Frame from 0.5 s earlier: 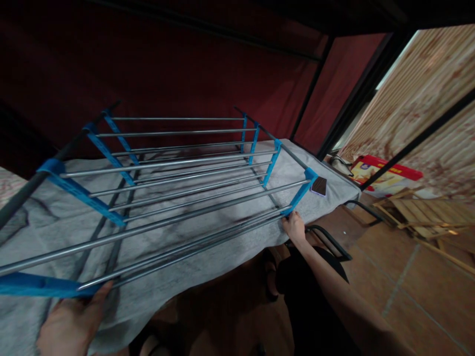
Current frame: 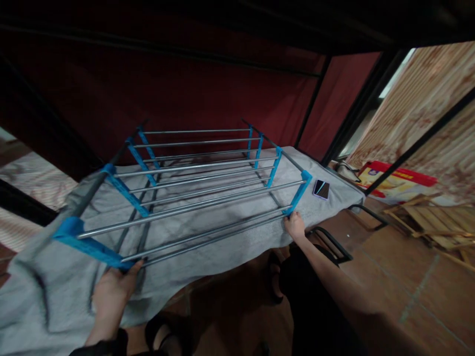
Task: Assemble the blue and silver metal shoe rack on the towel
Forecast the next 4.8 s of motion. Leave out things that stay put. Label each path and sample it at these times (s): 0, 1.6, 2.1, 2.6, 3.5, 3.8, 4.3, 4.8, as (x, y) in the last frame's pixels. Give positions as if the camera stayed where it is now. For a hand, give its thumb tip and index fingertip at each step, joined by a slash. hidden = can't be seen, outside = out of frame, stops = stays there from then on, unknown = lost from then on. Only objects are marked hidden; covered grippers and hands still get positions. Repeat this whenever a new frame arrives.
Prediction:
silver metal rod: hidden (104, 216) hidden hidden (239, 268) (242, 249) (232, 248) (238, 246)
left hand: (141, 261)/(127, 278) (109, 272)/(112, 267) unknown
right hand: (288, 219)/(289, 217) (266, 234)/(264, 234) (266, 236)/(263, 235) (261, 240)/(259, 240) (291, 237)/(284, 232) (293, 226)/(293, 223) (285, 225)/(287, 222) (299, 225)/(299, 223)

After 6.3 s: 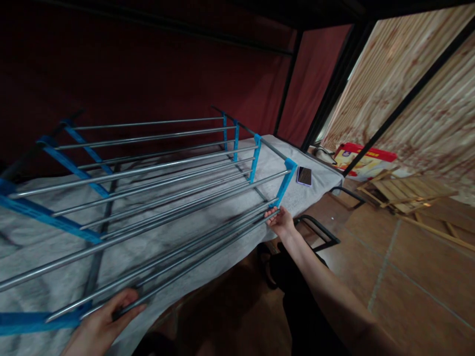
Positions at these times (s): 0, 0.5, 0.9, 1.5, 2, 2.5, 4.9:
right hand: (279, 208)/(277, 208) (279, 213)/(277, 210) (280, 214)/(278, 211) (283, 214)/(281, 212) (285, 213)/(281, 211) (283, 212)/(280, 212) (251, 218)/(249, 220)

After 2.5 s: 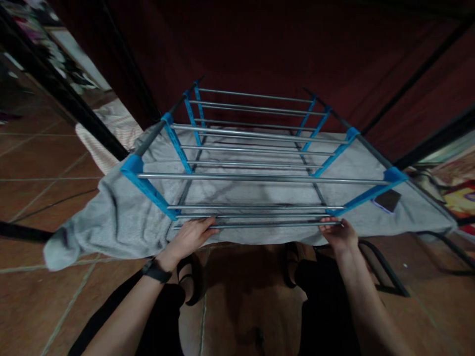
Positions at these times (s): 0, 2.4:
silver metal rod: (261, 224) (258, 214)
left hand: (217, 229)/(215, 228) (208, 223)/(208, 217)
right hand: (341, 222)/(339, 220) (310, 210)/(307, 211)

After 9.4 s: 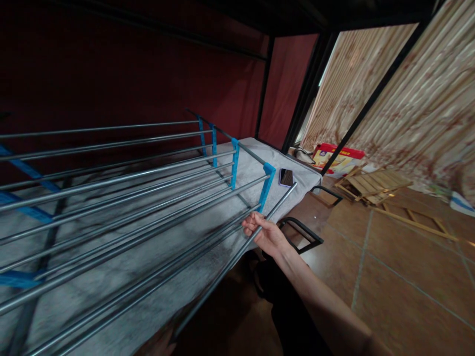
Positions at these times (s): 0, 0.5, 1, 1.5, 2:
silver metal rod: (241, 252) (237, 255) (228, 256) stops

